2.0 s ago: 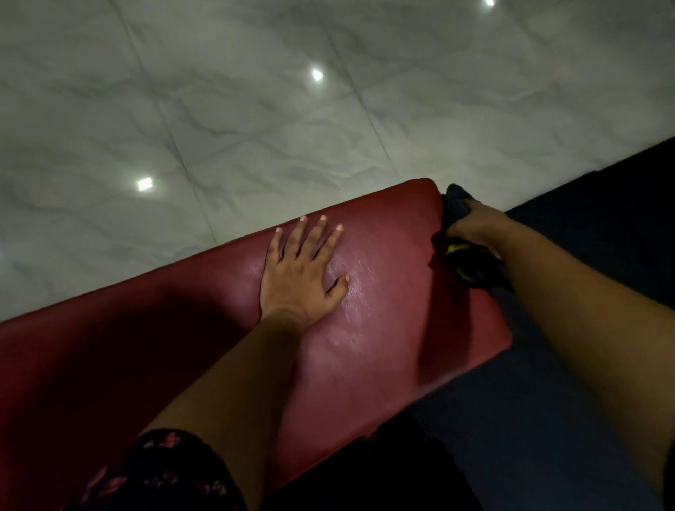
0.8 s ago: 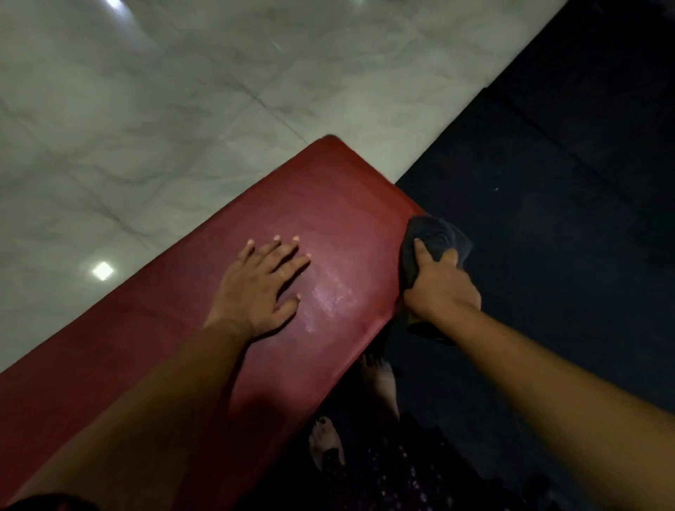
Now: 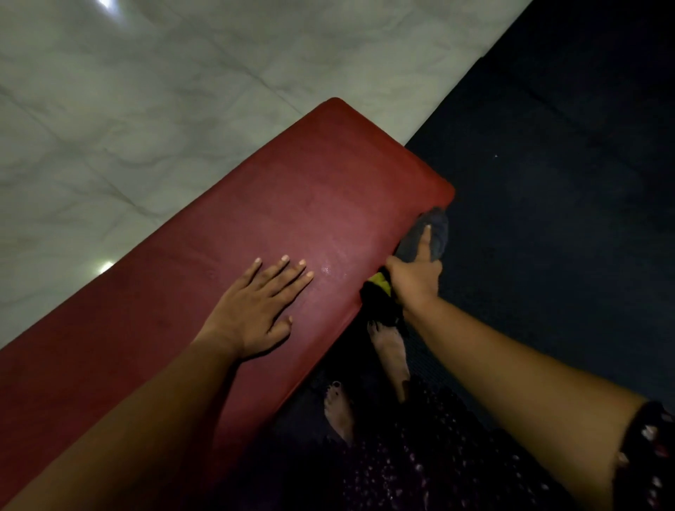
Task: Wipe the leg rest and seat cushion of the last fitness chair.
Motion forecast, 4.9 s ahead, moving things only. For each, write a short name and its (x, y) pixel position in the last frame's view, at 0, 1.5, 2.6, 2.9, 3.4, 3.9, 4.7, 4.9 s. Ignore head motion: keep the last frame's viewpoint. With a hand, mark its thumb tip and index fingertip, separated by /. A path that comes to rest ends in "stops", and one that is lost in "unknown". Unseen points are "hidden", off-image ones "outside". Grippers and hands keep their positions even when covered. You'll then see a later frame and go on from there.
dark grey and yellow towel: (409, 258) (340, 361) (324, 376) (276, 443) (229, 498) outside outside outside
left hand: (288, 316)/(304, 271) (255, 372)/(263, 322) (254, 366)/(262, 319) (250, 360)/(262, 320) (220, 419)/(247, 367) outside/(101, 481) outside outside
right hand: (381, 266)/(425, 233) (314, 394)/(336, 331) (295, 419)/(323, 349) (248, 489)/(276, 415) outside/(236, 454) outside outside outside

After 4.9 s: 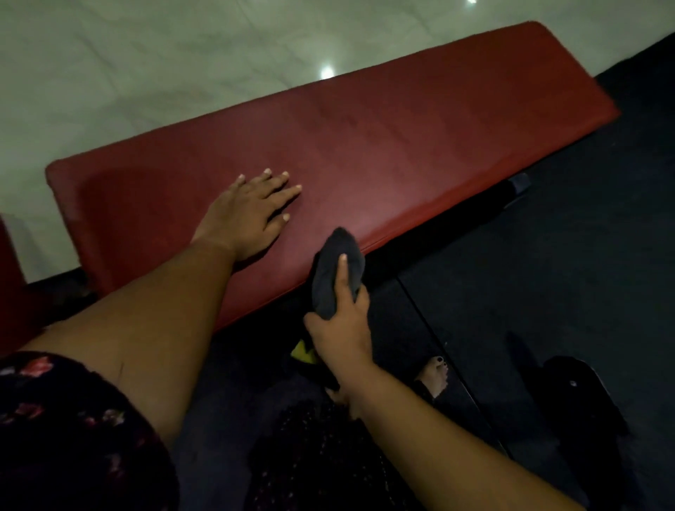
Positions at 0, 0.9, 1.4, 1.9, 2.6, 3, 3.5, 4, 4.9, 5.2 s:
dark grey and yellow towel: (335, 280) (290, 312) (283, 329) (262, 352) (267, 336) (261, 270) (74, 117) (82, 197) (105, 297) (70, 165)
left hand: (286, 212)/(297, 182) (212, 269)/(190, 234) (211, 272)/(191, 235) (208, 270)/(187, 235) (208, 269)/(187, 233) (213, 277)/(187, 237) (214, 242)/(172, 223) (237, 225)/(184, 239) (237, 242)/(193, 238) (201, 244)/(146, 250)
right hand: (305, 316)/(342, 252) (274, 354)/(294, 285) (269, 374)/(287, 299) (263, 396)/(260, 313) (281, 365)/(262, 291) (270, 270)/(236, 254) (101, 135)/(33, 145) (91, 223)/(52, 252) (122, 257)/(102, 305) (87, 173)/(48, 201)

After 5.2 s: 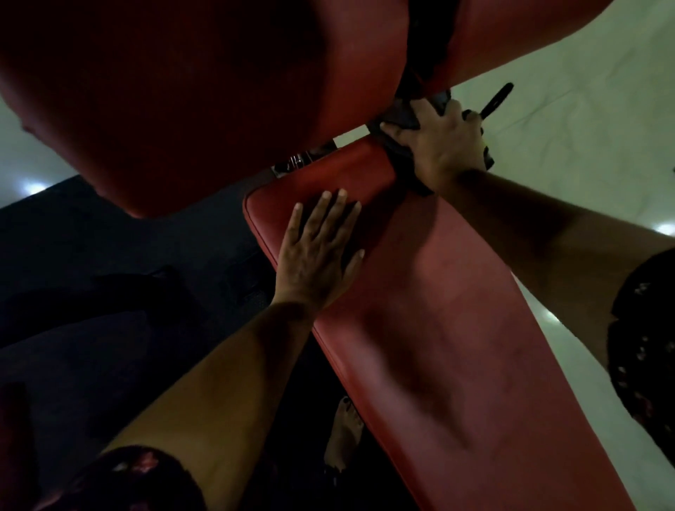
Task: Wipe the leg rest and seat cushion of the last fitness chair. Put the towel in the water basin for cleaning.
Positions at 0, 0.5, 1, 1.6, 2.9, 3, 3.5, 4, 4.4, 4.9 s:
dark grey and yellow towel: (422, 135) (442, 167) (595, 306) outside hidden hidden hidden hidden hidden hidden
left hand: (358, 246)/(350, 200) (356, 249)/(351, 201) (393, 260)/(402, 175) outside unknown
right hand: (416, 147)/(388, 121) (445, 171)/(441, 140) (577, 309)/(577, 254) outside unknown

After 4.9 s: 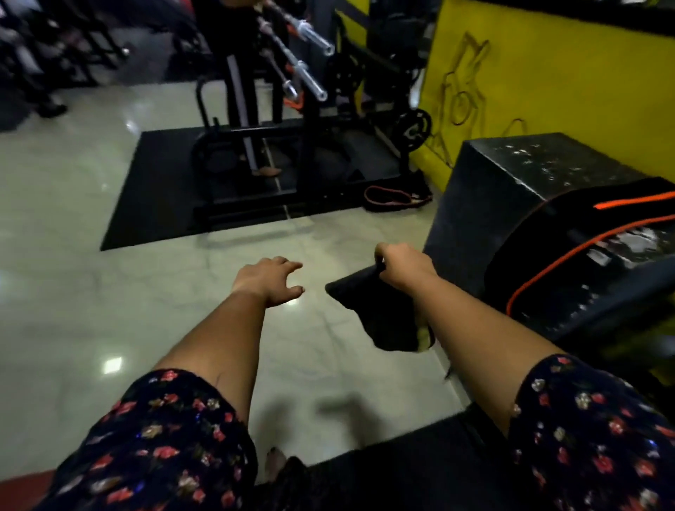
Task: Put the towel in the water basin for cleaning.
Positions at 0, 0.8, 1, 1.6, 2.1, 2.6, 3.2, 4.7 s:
dark grey and yellow towel: (385, 308) (187, 197) (152, 184) (33, 200) outside outside outside outside
left hand: (297, 282)/(296, 256) (106, 208)/(92, 196) (70, 208)/(49, 200) outside outside outside outside outside
right hand: (380, 264)/(372, 259) (168, 166)/(164, 168) (128, 158)/(123, 163) outside outside outside outside outside

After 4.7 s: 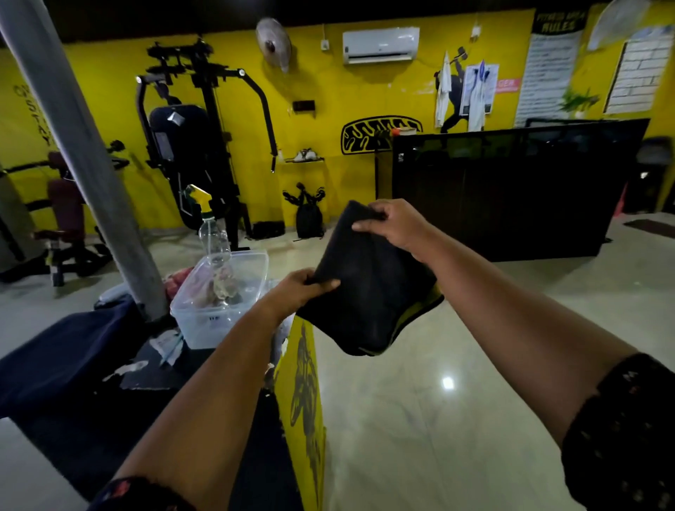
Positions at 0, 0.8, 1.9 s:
dark grey and yellow towel: (369, 282) (316, 262) (233, 259)
left hand: (337, 284)/(336, 282) (302, 226)/(316, 245) (211, 260)/(206, 264)
right hand: (352, 228)/(356, 224) (302, 245)/(308, 235) (249, 246)/(259, 244)

